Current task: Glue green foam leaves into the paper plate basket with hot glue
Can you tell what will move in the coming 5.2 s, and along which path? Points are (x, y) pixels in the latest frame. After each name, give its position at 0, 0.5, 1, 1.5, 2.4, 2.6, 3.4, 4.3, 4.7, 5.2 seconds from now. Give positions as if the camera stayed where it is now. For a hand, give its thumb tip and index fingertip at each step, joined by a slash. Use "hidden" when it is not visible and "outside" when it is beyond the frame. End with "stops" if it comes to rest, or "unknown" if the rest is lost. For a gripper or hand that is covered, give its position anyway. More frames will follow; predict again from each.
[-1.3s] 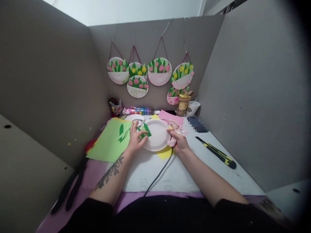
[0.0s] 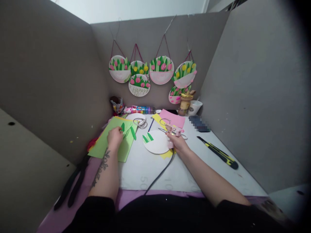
pink hot glue gun: (175, 133) (177, 131) (176, 131) (170, 134) (166, 136) (162, 142) (159, 145) (158, 147) (157, 149) (156, 149)
light green foam leaf: hidden hidden (124, 120) (150, 136) (144, 136) (141, 138) (143, 139) (143, 138) stops
left hand: (123, 132)/(123, 131) (125, 132)/(123, 133) (125, 126)/(125, 127) (153, 135)/(149, 139) (148, 130)/(147, 132) (147, 130)/(146, 132) (149, 131)/(149, 134) (149, 131)/(148, 133) (149, 131)/(147, 133) (147, 130)/(146, 131)
right hand: (166, 133)/(167, 132) (173, 128)/(170, 130) (173, 128)/(169, 130) (161, 138)/(163, 134) (160, 142)/(158, 139) (157, 148)/(156, 144) (154, 150)/(159, 152) (153, 153)/(156, 154) (153, 156)/(157, 156) (153, 156)/(156, 156)

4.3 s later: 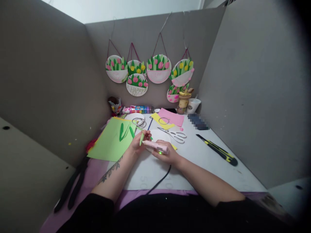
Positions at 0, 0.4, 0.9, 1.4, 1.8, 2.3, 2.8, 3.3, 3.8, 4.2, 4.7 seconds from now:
pink hot glue gun: (157, 147) (156, 148) (155, 149) (156, 147) (177, 131) (174, 132) stops
light green foam leaf: (142, 138) (141, 138) (141, 137) (140, 137) (141, 137) (144, 141) (146, 141) (138, 133) (123, 125) (121, 128) (127, 125)
left hand: (148, 131)/(147, 133) (147, 131)/(146, 133) (145, 130)/(145, 131) (145, 129)/(143, 132) (141, 129)/(140, 131) (146, 139)/(145, 139) (146, 137)/(146, 137) (140, 129)/(138, 132) (130, 124)/(127, 129) (125, 123)/(126, 126) (126, 123)/(124, 126)
right hand: (152, 153)/(156, 154) (152, 155)/(156, 156) (152, 156)/(155, 155) (153, 154)/(154, 153) (170, 130)/(171, 129) (166, 131)/(168, 130) (167, 131)/(169, 130) (168, 131)/(169, 128) stops

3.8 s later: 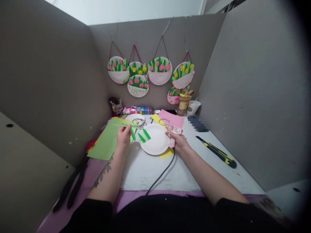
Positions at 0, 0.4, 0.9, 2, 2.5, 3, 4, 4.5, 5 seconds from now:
white paper plate basket: (155, 139) (154, 140) (154, 139) (157, 129) (155, 125) (153, 124) (149, 130) (148, 130) (146, 130)
light green foam leaf: (124, 126) (122, 128) (128, 126) (132, 127) stops
left hand: (131, 125)/(127, 130) (126, 123)/(126, 126) (126, 123)/(125, 126) (135, 130)/(133, 130) (135, 130)/(134, 130) (137, 132)/(138, 132) (141, 133)/(142, 133) (140, 132)/(140, 130) (142, 132)/(143, 131)
right hand: (167, 133)/(168, 129) (166, 133)/(167, 130) (167, 132)/(167, 129) (167, 136)/(166, 127) (169, 136)/(169, 126) (172, 140)/(170, 128) (170, 145)/(167, 134) (168, 146)/(166, 134) (167, 146)/(165, 133)

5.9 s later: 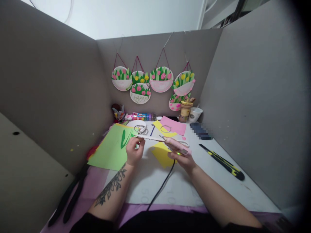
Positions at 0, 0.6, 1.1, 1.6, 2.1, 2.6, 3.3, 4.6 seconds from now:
white paper plate basket: (151, 138) (153, 141) (153, 144) (155, 135) (150, 135) (152, 134) (154, 132) (155, 133)
light green foam leaf: (138, 136) (145, 136) (146, 138) (150, 128) (147, 128) (150, 126) (152, 125) (150, 127)
left hand: (142, 141)/(144, 142) (138, 137)/(139, 135) (140, 138)/(136, 130) unknown
right hand: (170, 155)/(168, 141) (171, 143)/(171, 135) (171, 142)/(171, 137) (175, 140)/(175, 133) (169, 145)/(170, 137) (171, 143)/(171, 135) (174, 142)/(175, 133) (175, 143)/(175, 134)

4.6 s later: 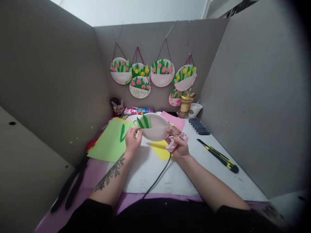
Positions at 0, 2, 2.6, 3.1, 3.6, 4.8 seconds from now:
white paper plate basket: (154, 127) (152, 130) (151, 135) (156, 128) (155, 132) (152, 141)
light green foam leaf: (149, 122) (144, 128) (150, 124) (154, 122) (152, 124) (148, 134)
left hand: (141, 132)/(141, 129) (144, 134)/(146, 135) (141, 136)/(143, 136) (132, 131)/(134, 129) (136, 132)/(137, 134) (136, 135)/(132, 133)
right hand: (173, 138)/(174, 129) (174, 143)/(173, 132) (179, 148)/(174, 135) (175, 134)/(173, 130) (173, 134)/(171, 131) (165, 137)/(166, 135)

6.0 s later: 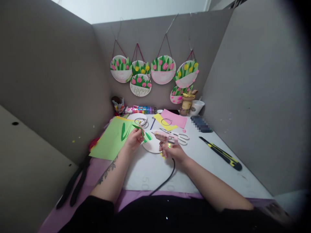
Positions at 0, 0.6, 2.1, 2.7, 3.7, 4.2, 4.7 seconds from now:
pink hot glue gun: (167, 138) (162, 145) (161, 146) (161, 147) (160, 149) (160, 149) (171, 139)
dark green foam leaf: (138, 129) (144, 137) (144, 138) (143, 138) (142, 137) (142, 137) (146, 134)
left hand: (143, 130)/(141, 130) (148, 134)/(144, 137) (148, 134)/(143, 137) (148, 133)/(143, 136) (146, 131)/(142, 134) (146, 132)/(142, 134) (149, 132)/(146, 135)
right hand: (161, 145)/(160, 145) (157, 152)/(153, 143) (157, 154)/(152, 145) (157, 155)/(153, 148) (157, 157)/(154, 153) (156, 157)/(157, 155) (170, 145)/(164, 144)

